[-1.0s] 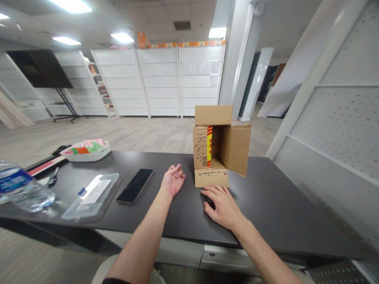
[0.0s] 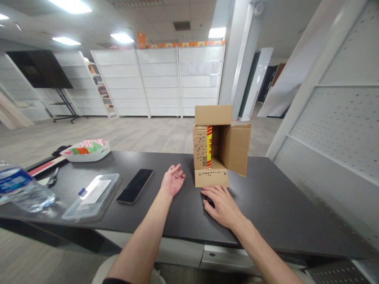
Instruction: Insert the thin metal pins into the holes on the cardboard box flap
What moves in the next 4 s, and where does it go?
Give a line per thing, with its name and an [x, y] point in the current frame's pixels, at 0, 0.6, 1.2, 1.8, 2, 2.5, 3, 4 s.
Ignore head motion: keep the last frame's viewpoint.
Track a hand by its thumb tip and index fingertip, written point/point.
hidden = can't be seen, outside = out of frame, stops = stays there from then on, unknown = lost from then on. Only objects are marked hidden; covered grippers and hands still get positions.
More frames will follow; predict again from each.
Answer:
thin metal pin: hidden hidden [206, 193] [209, 180] [209, 175] [208, 170] [208, 171] [204, 172]
right hand: [206, 201]/[201, 194] [205, 196]/[201, 193] [209, 191]/[203, 190] [214, 177]/[210, 177] [212, 172]/[209, 173] [212, 168]/[209, 168] [211, 171]/[207, 170] [206, 173]/[203, 172]

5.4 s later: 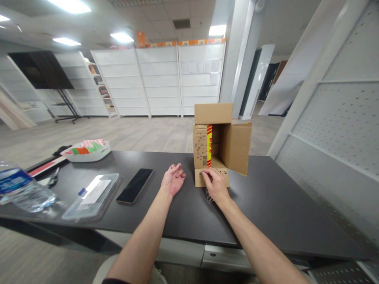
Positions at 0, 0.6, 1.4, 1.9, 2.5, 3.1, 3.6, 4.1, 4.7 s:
right hand: [204, 173]/[201, 174] [204, 174]/[202, 174] [204, 174]/[202, 175] [204, 174]/[203, 176] [206, 174]/[205, 176] [210, 182]/[204, 179] [211, 190]/[202, 186] stops

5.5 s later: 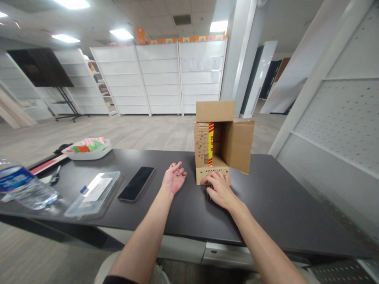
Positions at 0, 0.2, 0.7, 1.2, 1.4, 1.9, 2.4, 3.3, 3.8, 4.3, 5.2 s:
thin metal pin: hidden hidden [203, 195] [201, 195] [200, 194] [199, 192] [202, 184] [210, 173] stops
right hand: [211, 188]/[204, 186] [211, 188]/[204, 186] [210, 190]/[203, 189] [207, 192]/[203, 195] [206, 193]/[202, 196] [204, 192]/[201, 193] [205, 183]/[204, 184] [211, 176]/[211, 176] stops

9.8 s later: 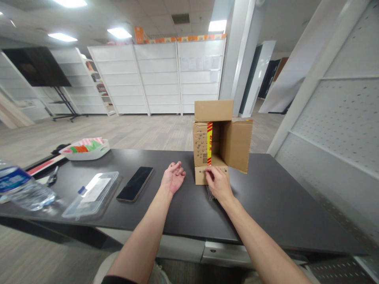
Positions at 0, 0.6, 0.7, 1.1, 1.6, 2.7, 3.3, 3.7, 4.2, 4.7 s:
thin metal pin: hidden hidden hidden hidden hidden hidden [202, 196] [201, 194] [201, 185] [210, 171]
right hand: [208, 173]/[205, 173] [209, 175]/[206, 175] [209, 175]/[206, 175] [208, 179]/[204, 177] [212, 187]/[201, 181] [211, 191]/[201, 186] [207, 192]/[202, 195] [205, 193]/[202, 196] [205, 186]/[204, 185] [210, 174]/[211, 174]

